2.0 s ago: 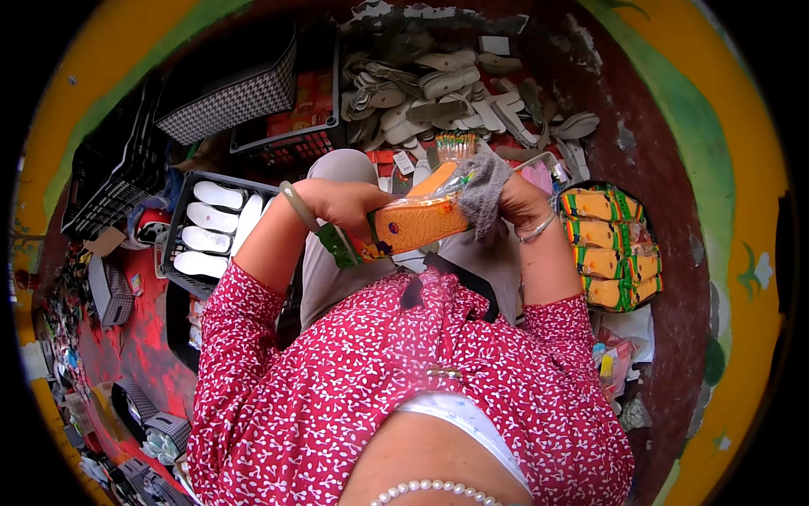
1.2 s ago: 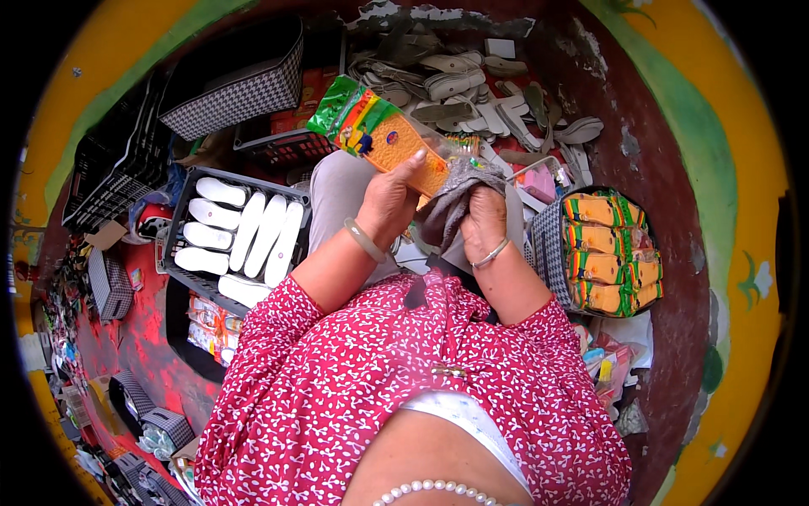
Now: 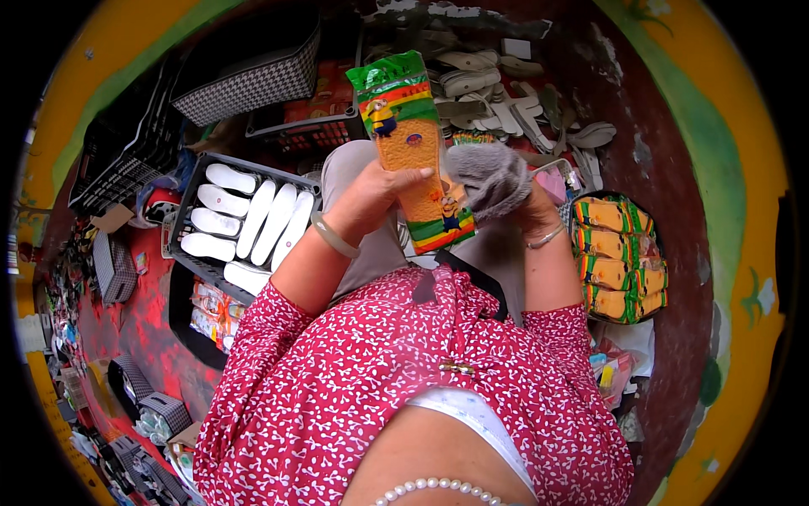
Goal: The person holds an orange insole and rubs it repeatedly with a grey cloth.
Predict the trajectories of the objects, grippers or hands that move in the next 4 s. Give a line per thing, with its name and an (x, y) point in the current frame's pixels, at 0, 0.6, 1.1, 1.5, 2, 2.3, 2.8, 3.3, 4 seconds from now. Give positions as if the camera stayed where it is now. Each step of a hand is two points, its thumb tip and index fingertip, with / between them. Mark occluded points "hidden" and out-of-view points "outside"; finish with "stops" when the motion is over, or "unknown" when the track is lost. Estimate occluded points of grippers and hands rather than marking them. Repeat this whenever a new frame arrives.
orange insole in green plastic packaging: (412, 157) (428, 170) (423, 163) (392, 154) (426, 180) (430, 183) (377, 154) (410, 169) (389, 146)
grey cloth: (488, 178) (458, 188) (470, 191) (505, 180) (471, 184) (483, 198) (504, 187) (447, 200) (465, 197)
left hand: (430, 171)/(437, 158) (422, 135)/(434, 143) (411, 130)/(420, 135) (382, 127)/(387, 128) (427, 153)/(432, 155) (431, 157)/(437, 160) (366, 123)/(375, 125) (405, 135)/(411, 141) (379, 114)/(382, 123)
right hand: (502, 165)/(481, 153) (434, 182)/(428, 175) (448, 183)/(446, 180) (499, 163)/(489, 151) (474, 157)/(456, 151) (481, 165)/(465, 161) (516, 167)/(491, 153) (430, 187)/(422, 182) (453, 181)/(435, 171)

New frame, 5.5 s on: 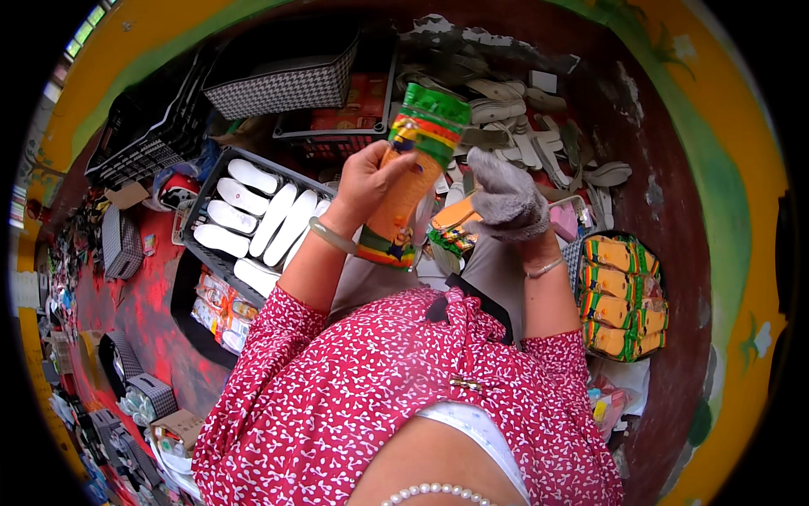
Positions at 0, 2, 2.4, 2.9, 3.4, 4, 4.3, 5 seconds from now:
orange insole in green plastic packaging: (410, 180) (439, 248) (418, 233) (440, 243) (445, 240) (450, 221) (459, 231) (443, 209)
grey cloth: (508, 199) (507, 219) (599, 201) (505, 216) (521, 207) (492, 230) (522, 219) (526, 209)
left hand: (410, 156)/(408, 160) (466, 242)/(448, 227) (427, 231)/(419, 225) (457, 239)/(444, 227) (464, 239)/(447, 232) (465, 219)/(457, 212) (468, 232)/(457, 224) (452, 201)/(447, 198)
right hand: (485, 210)/(480, 181) (490, 206)/(493, 195) (621, 191)/(610, 176) (490, 206)/(491, 188) (523, 191)/(520, 184) (498, 204)/(487, 188) (543, 198)/(534, 189) (506, 212)/(516, 184)

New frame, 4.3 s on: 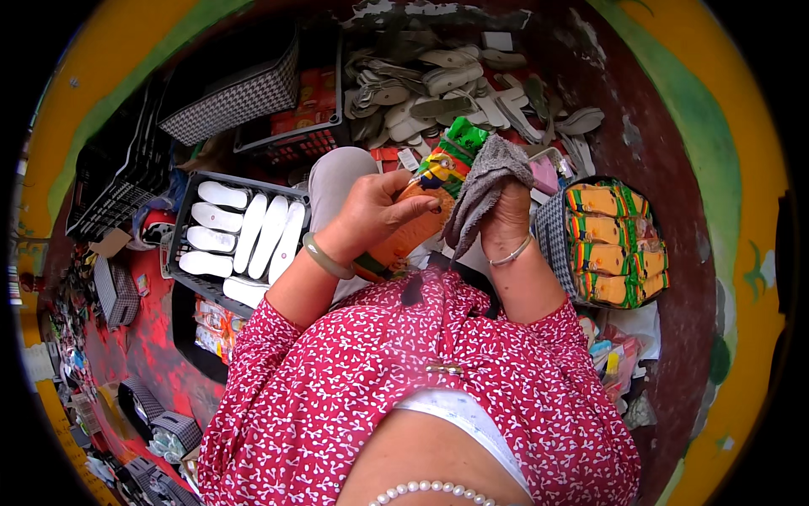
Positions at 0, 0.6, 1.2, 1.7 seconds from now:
orange insole in green plastic packaging: (421, 206) (398, 187) (422, 217) (418, 210)
grey cloth: (485, 181) (491, 170) (475, 190) (506, 167)
left hand: (430, 205)/(418, 199) (405, 177)/(401, 175) (434, 207)/(426, 201) (429, 204)/(419, 202)
right hand: (503, 154)/(492, 146) (471, 176)/(475, 146) (486, 162)/(477, 154) (524, 134)/(516, 132)

